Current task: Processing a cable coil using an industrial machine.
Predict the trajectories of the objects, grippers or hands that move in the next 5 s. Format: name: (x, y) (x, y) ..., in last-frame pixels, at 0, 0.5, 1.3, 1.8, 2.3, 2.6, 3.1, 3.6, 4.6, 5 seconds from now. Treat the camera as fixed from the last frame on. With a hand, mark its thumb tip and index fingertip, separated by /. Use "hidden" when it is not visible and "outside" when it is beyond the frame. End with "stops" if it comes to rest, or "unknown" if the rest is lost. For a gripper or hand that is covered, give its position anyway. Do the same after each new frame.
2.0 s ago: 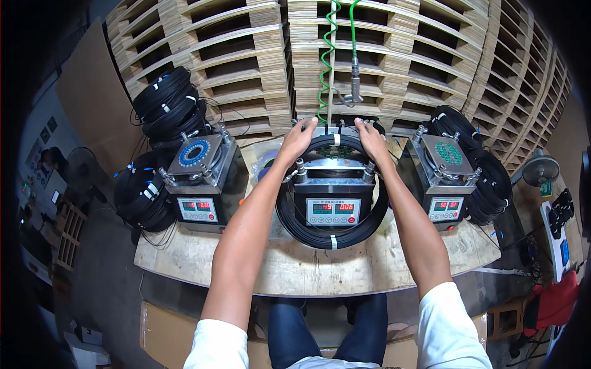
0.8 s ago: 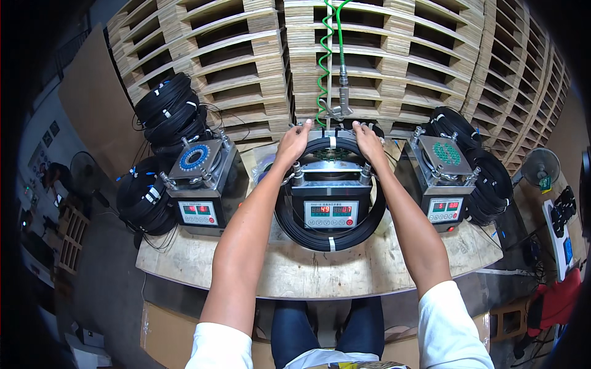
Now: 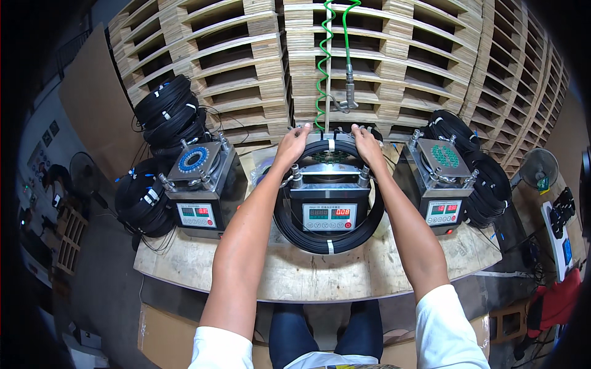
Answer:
left hand: (310, 123)/(302, 130) (308, 123)/(302, 132) (309, 125)/(294, 126) (306, 124)/(293, 125) (306, 119)/(293, 122) (308, 117)/(292, 123) (311, 119)/(293, 123) (311, 120)/(293, 122) (309, 121)/(294, 130) (310, 123)/(290, 126)

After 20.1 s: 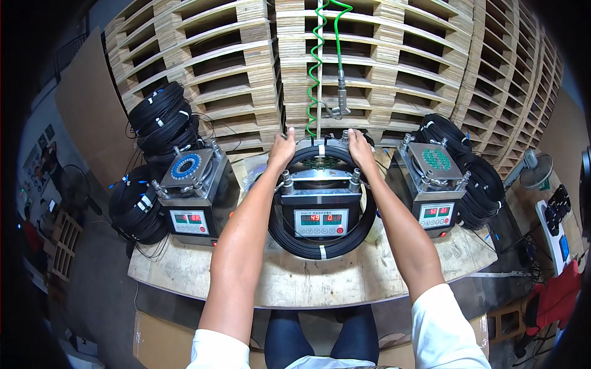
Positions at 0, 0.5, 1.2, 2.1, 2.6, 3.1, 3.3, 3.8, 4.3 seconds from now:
right hand: (351, 128)/(353, 130) (349, 128)/(354, 132) (349, 128)/(353, 134) (353, 130)/(356, 139) (344, 127)/(353, 138) (348, 126)/(350, 136) (355, 127)/(352, 134) (334, 133)/(330, 130) (349, 131)/(348, 133)

